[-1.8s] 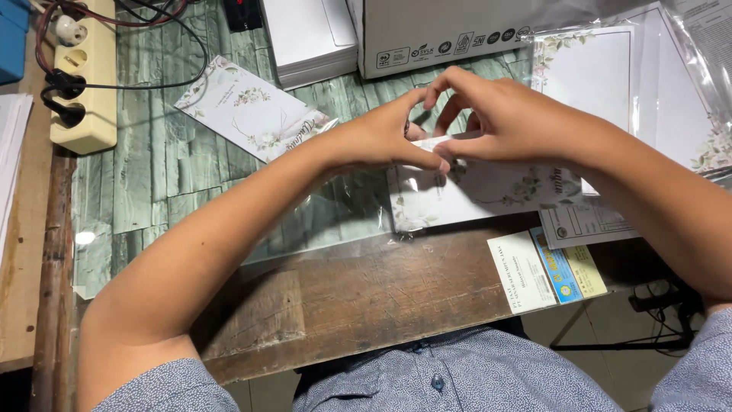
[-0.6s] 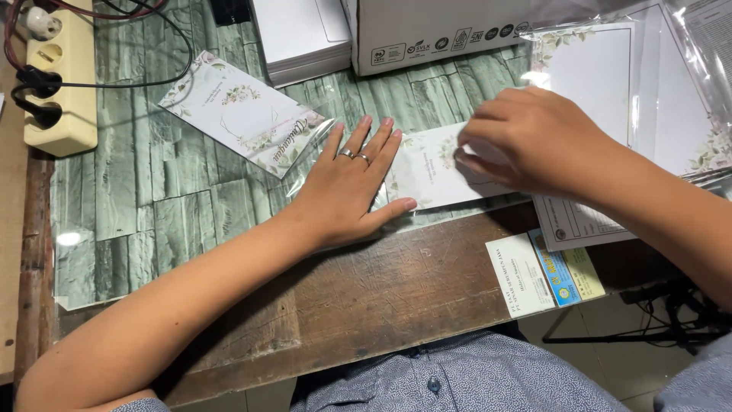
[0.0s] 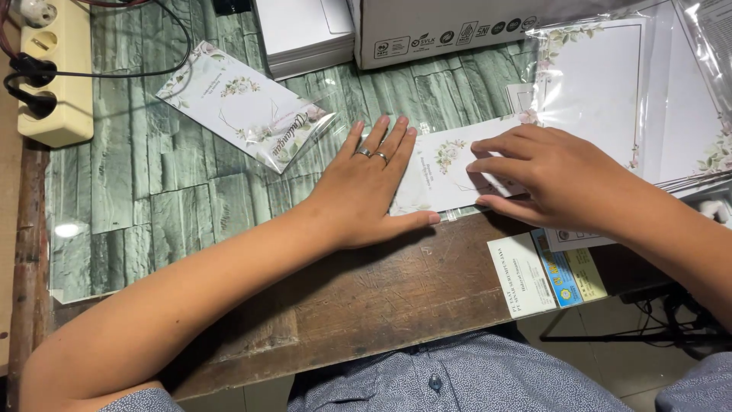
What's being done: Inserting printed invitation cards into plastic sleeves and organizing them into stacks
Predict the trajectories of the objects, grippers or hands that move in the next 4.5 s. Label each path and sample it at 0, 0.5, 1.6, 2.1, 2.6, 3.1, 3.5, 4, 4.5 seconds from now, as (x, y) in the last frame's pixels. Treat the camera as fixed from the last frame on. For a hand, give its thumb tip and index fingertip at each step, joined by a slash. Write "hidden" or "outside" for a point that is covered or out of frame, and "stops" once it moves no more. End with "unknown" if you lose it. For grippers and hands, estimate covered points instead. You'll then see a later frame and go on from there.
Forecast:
floral invitation card in plastic sleeve: (457, 168) (413, 170) (360, 178) (344, 173) (364, 174) (441, 142) (478, 158) (565, 196) (545, 185)
floral invitation card in plastic sleeve: (242, 105) (242, 105) (242, 105) (242, 105) (242, 105) (242, 101) (249, 162) (249, 199) (431, 134)
left hand: (440, 222)/(416, 128) (445, 213)/(424, 128) (451, 218)/(433, 129) (461, 194)/(445, 110) (471, 193)/(470, 111) (290, 145)/(298, 100) (327, 172)/(298, 138) (331, 180)/(295, 158) (487, 55)/(478, 38)
right hand: (481, 202)/(471, 173) (484, 201)/(449, 173) (488, 189)/(440, 164) (464, 161)/(466, 116) (449, 161)/(442, 111) (542, 117)/(534, 54) (595, 126)/(594, 47) (689, 159)/(695, 101) (652, 122)/(658, 70)

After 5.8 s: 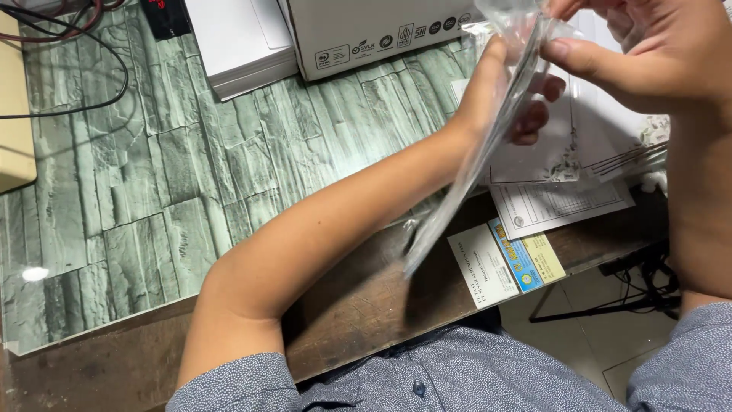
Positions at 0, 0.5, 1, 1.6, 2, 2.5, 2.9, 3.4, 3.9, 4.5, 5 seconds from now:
floral invitation card in plastic sleeve: (471, 143) (529, 124) (568, 111) (578, 98) (585, 98) (584, 105) hidden hidden hidden hidden hidden
large stack of sleeved invitation cards: (572, 126) (572, 126) (572, 126) (587, 94) (590, 96) (581, 104) (424, 146) (424, 161) (424, 150) (397, 149) (394, 142)
left hand: (512, 37)/(548, 74) (469, 65)/(472, 65) (542, 158)/(514, 69) (549, 155)/(516, 67) (554, 151)/(517, 65) (505, 129)/(493, 73) (451, 192)/outside (358, 185)/(353, 136) (291, 221)/(268, 89) (316, 169)/(274, 110) (509, 219)/(523, 129)

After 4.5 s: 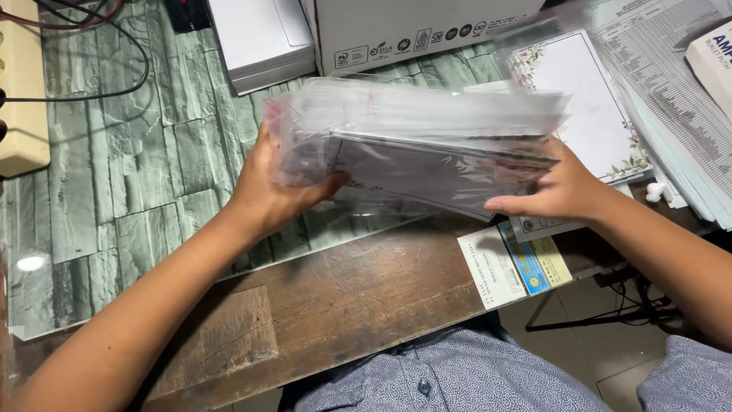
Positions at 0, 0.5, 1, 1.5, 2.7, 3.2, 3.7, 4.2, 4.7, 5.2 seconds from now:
large stack of sleeved invitation cards: (421, 149) (416, 144) (427, 182) (415, 178) (406, 179) (411, 217) (408, 226) (409, 219) (411, 206) (401, 212)
left hand: (330, 167)/(289, 109) (531, 221)/(550, 133) (455, 153)/(512, 99) (415, 170)/(423, 153) (179, 279)/(261, 122) (364, 280)/(345, 170) (367, 330)/(361, 194) (353, 220)/(389, 157) (349, 250)/(347, 183) (345, 245)/(345, 198)
right hand: (486, 209)/(473, 163) (487, 197)/(485, 141) (494, 220)/(502, 122) (481, 214)/(472, 169) (511, 206)/(487, 174) (522, 199)/(473, 177) (547, 195)/(475, 180) (513, 210)/(473, 177) (511, 198)/(483, 179) (507, 232)/(469, 148)

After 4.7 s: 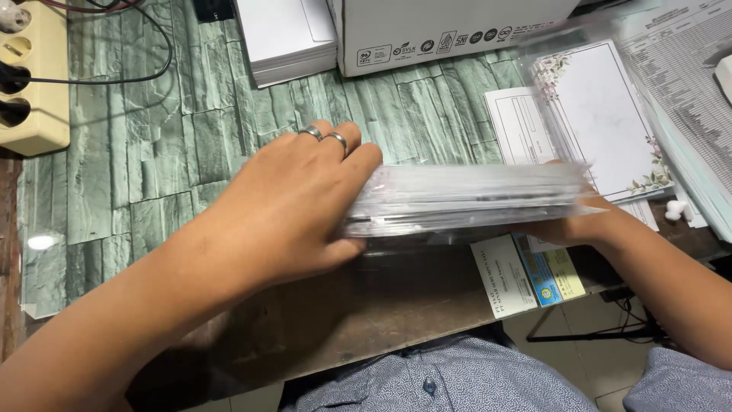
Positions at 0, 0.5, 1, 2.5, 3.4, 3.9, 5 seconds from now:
large stack of sleeved invitation cards: (423, 204) (408, 210) (419, 209) (414, 214) (417, 210) (415, 198) (404, 195)
small stack of sleeved invitation cards: (600, 120) (600, 120) (614, 122) (593, 118) (451, 110) (427, 152) hidden
left hand: (357, 245)/(359, 178) (353, 240)/(357, 192) (348, 230)/(351, 196) (348, 235)/(355, 198) (355, 237)/(363, 175) (365, 213)/(382, 113) (380, 261)/(412, 106)
right hand: (522, 203)/(494, 182) (517, 236)/(483, 150) (585, 147)/(666, 90) (576, 121)/(636, 113) (520, 124)/(491, 78) (436, 169)/(416, 153) (496, 224)/(524, 156)

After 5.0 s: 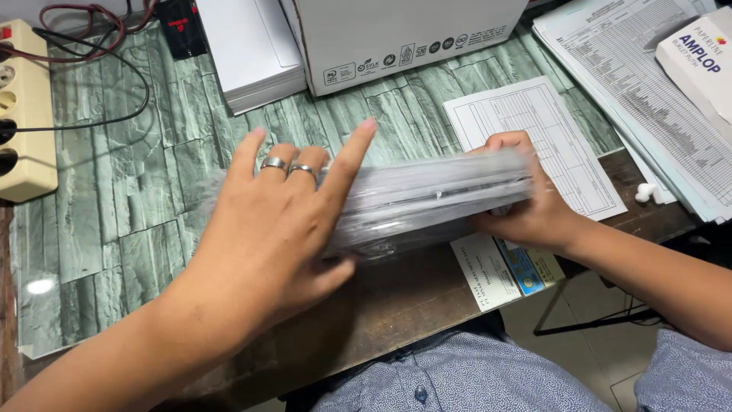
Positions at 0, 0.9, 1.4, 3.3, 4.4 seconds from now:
large stack of sleeved invitation cards: (377, 204) (367, 190) (367, 187) (366, 155) (402, 161)
left hand: (360, 269)/(369, 122) (370, 209)/(389, 160) (370, 206)/(390, 154) (212, 219)/(259, 129) (315, 199)/(278, 156)
right hand: (471, 222)/(488, 155) (461, 208)/(436, 152) (464, 153)/(439, 156) (454, 169)/(456, 133) (458, 175)/(454, 136)

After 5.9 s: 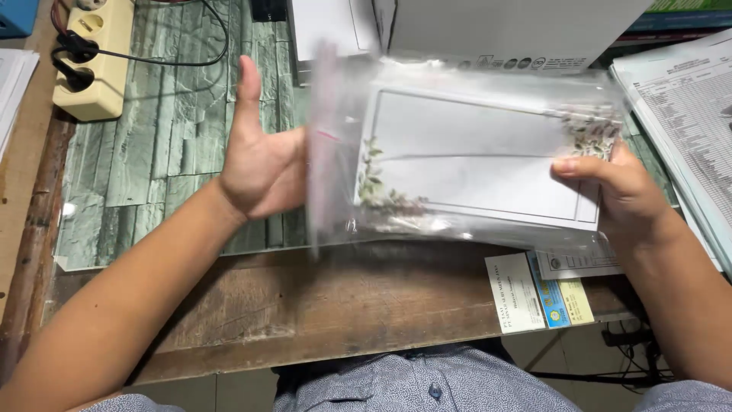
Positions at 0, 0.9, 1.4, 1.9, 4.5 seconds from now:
large stack of sleeved invitation cards: (469, 158) (451, 156) (447, 154) (446, 138) (440, 199)
left hand: (246, 68)/(366, 102) (262, 82)/(370, 130) (296, 100)/(355, 136) (351, 152)/(341, 133) unknown
right hand: (562, 165)/(580, 116) (537, 155)/(554, 146) (528, 155)/(550, 144) (521, 169)/(516, 147) (518, 217)/(516, 205)

